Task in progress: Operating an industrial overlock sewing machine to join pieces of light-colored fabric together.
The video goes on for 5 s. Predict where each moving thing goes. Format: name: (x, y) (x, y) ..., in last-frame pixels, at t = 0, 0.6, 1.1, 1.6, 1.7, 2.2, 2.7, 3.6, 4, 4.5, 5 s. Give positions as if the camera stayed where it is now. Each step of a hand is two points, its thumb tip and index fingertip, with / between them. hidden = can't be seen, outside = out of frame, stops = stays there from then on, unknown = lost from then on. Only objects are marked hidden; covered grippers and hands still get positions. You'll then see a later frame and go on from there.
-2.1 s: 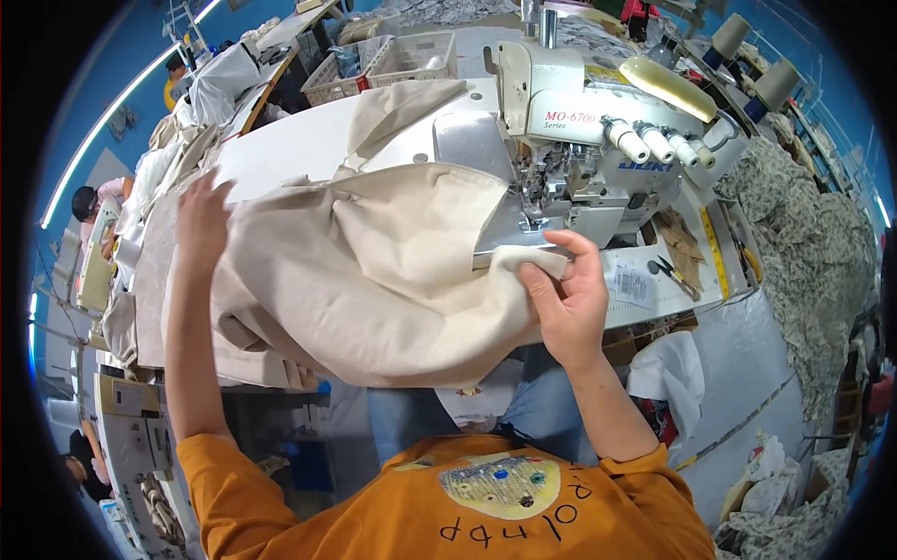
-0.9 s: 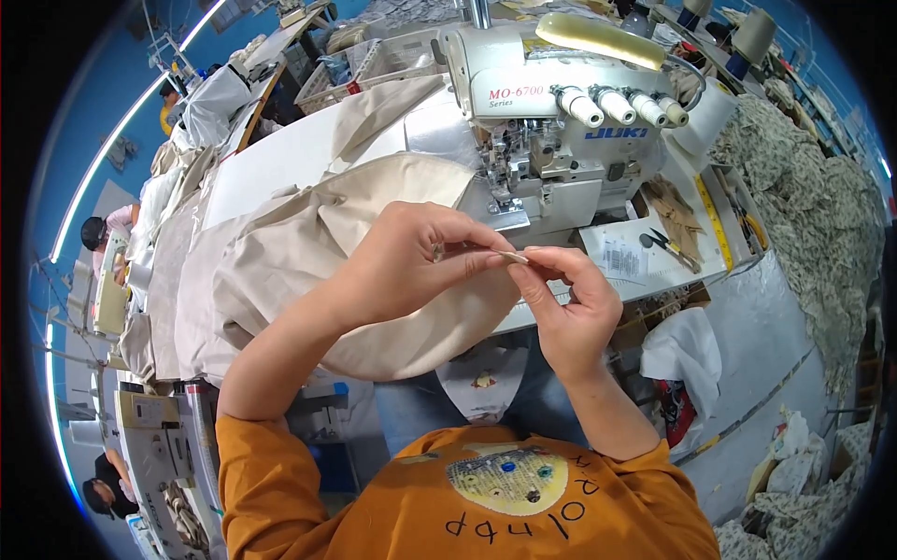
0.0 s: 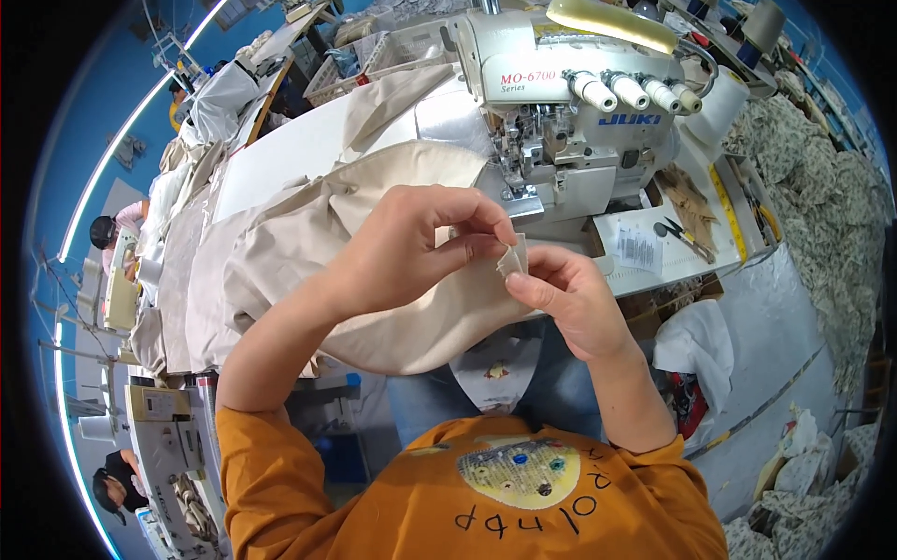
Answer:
beige fabric garment piece: (350, 252) (401, 278) (373, 269) (363, 257) (365, 253) (366, 239) (370, 245) (411, 271) (425, 268) (424, 274) (421, 285)
left hand: (483, 251)/(498, 243) (463, 186)/(468, 180) (491, 258)/(506, 249) (488, 262)/(513, 256) (486, 261)/(511, 253) (499, 274)/(505, 225) (496, 273)/(503, 255) (427, 183)/(437, 168) (396, 154)/(403, 138) (404, 152)/(412, 136) (454, 174)/(458, 164)
right hand: (516, 279)/(499, 268) (528, 339)/(545, 307) (524, 269)/(530, 259) (509, 278)/(520, 266) (514, 276)/(521, 269) (525, 269)/(528, 266) (527, 270)/(531, 264) (505, 344)/(509, 320) (517, 337)/(525, 329) (515, 343)/(530, 338) (524, 355)/(544, 352)

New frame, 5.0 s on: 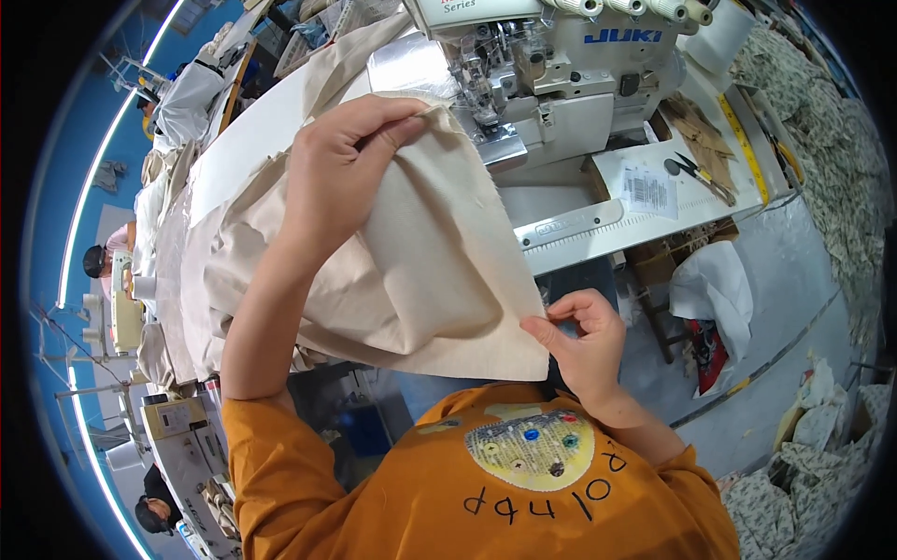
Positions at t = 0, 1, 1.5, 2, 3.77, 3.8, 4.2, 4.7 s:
beige fabric garment piece: (392, 259) (401, 250) (403, 250) (406, 245) (392, 233) (392, 230) (383, 192) (374, 201)
left hand: (410, 125)/(415, 112) (466, 131)/(461, 122) (450, 160)/(460, 145) (397, 213)/(411, 196) (410, 155)/(450, 128) (408, 148)/(448, 122) (392, 96)/(426, 78) (526, 324)/(531, 293)
right hand: (525, 323)/(548, 318) (548, 336)/(555, 323) (543, 338)/(554, 326) (548, 338)/(555, 328) (541, 310)/(548, 297) (539, 305)/(546, 292) (514, 242)/(518, 226) (543, 292)/(535, 296)

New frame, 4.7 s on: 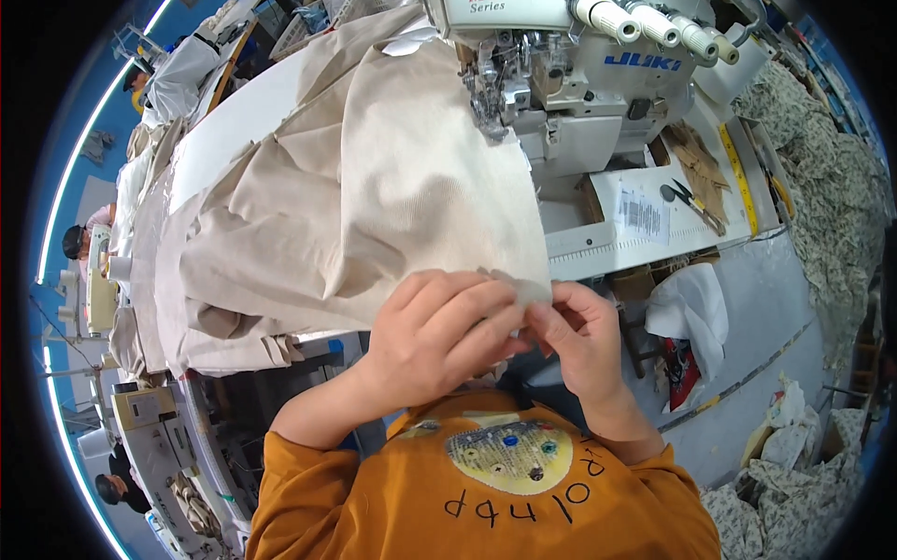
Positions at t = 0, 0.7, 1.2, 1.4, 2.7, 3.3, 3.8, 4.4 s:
beige fabric garment piece: (364, 203) (367, 202) (365, 196) (372, 201) (384, 207) (339, 199) (365, 205) (348, 156)
left hand: (512, 343)/(521, 314) (487, 329)/(506, 317) (472, 325)/(489, 305) (349, 303)/(367, 291) (252, 290)/(254, 262) (437, 167)/(467, 127) (414, 121)/(441, 91) (464, 240)/(480, 211)
right hand: (531, 311)/(522, 314) (538, 324)/(545, 304) (537, 333)/(531, 320) (542, 334)/(533, 318) (551, 332)/(540, 325) (556, 316)/(545, 308) (545, 272)/(537, 260) (540, 221)/(526, 204)

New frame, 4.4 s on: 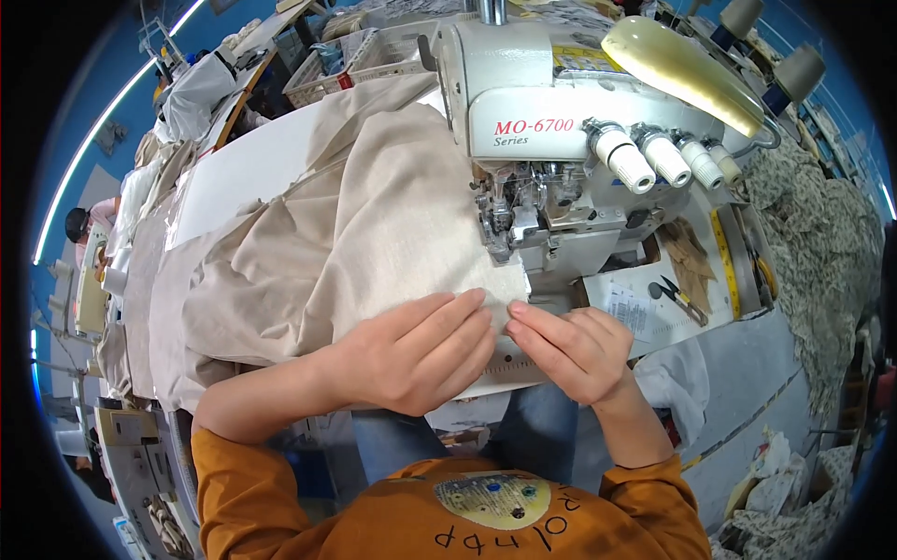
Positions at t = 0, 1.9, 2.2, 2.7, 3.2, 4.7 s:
beige fabric garment piece: (357, 245) (293, 206) (290, 210) (262, 164) (289, 158) (289, 158)
beige fabric panel: hidden (268, 365) (268, 365) (268, 365) (213, 329) (171, 368)
left hand: (464, 348)/(481, 323) (241, 86)/(238, 65) (247, 306)/(224, 231) (162, 168)/(126, 144) (316, 386)/(312, 369) (229, 349)/(154, 334)
right hand: (534, 331)/(523, 317) (583, 322)/(580, 312) (419, 366)/(406, 361) (345, 383)/(337, 348) (339, 357)/(343, 348) (222, 276)/(198, 274)

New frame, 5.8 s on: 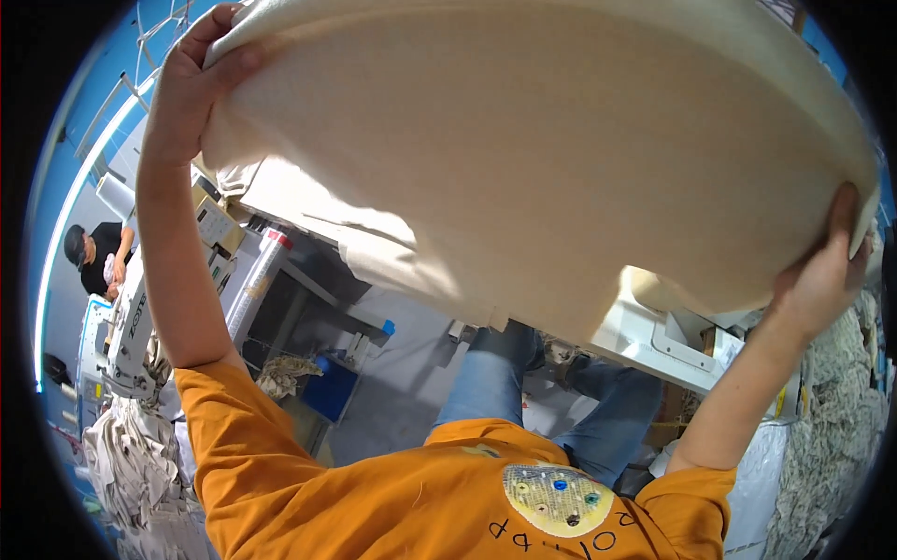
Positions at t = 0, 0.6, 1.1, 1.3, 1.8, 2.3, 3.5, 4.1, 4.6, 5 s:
beige fabric panel: (526, 154) (611, 362) (562, 467) (565, 471) (603, 514) (544, 437) (529, 422) (537, 429) (535, 417) (594, 381)
left hand: (240, 59)/(249, 22) (389, 314)/(389, 283) (428, 432)/(432, 426) (430, 404)/(436, 412) (564, 430)/(564, 424) (422, 384)/(426, 378) (415, 409)/(418, 405) (451, 401)/(453, 398) (434, 381)/(435, 378) (311, 300)/(315, 292)
right hand: (850, 187)/(844, 176) (816, 405)/(822, 401) outside outside outside (686, 546)/(681, 534) (669, 492)/(675, 495) (667, 496)/(672, 497) (684, 477)/(688, 476) (742, 438)/(745, 427)

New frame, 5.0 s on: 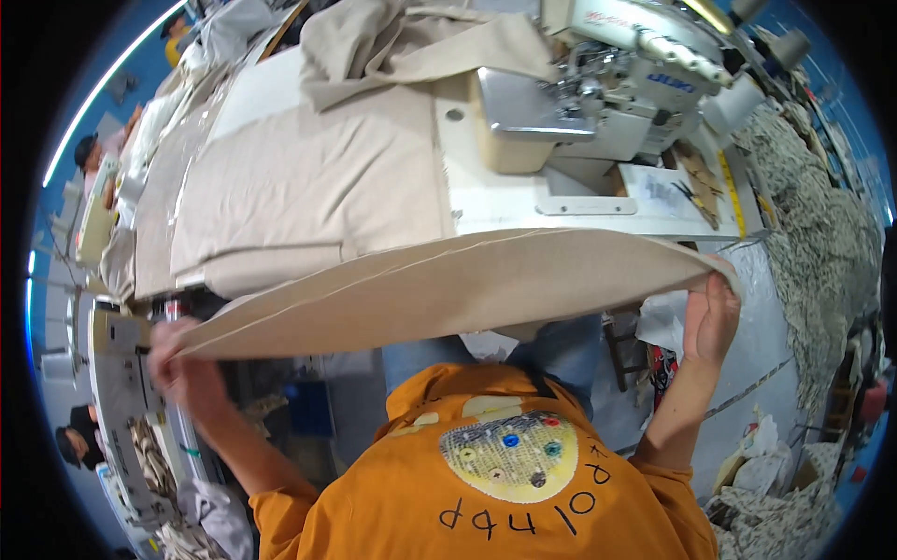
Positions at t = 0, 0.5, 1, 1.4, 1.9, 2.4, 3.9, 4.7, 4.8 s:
beige fabric panel: (448, 291) (392, 174) (409, 149) (429, 145) (428, 142) (424, 136) (433, 153) (463, 135) (460, 130)
left hand: (186, 352)/(185, 343) (177, 115)/(176, 112) (536, 141)/(564, 97) (539, 131)/(556, 114) (540, 123)/(549, 114) (498, 170)/(516, 177) (519, 91)/(519, 80) outside outside
right hand: (709, 276)/(708, 262) (585, 117)/(583, 111) (575, 127)/(581, 115) (568, 128)/(553, 111) (564, 134)/(549, 112) (556, 131)/(546, 123) (549, 165)/(573, 135) (537, 252)/(542, 243) (534, 258)/(536, 249)

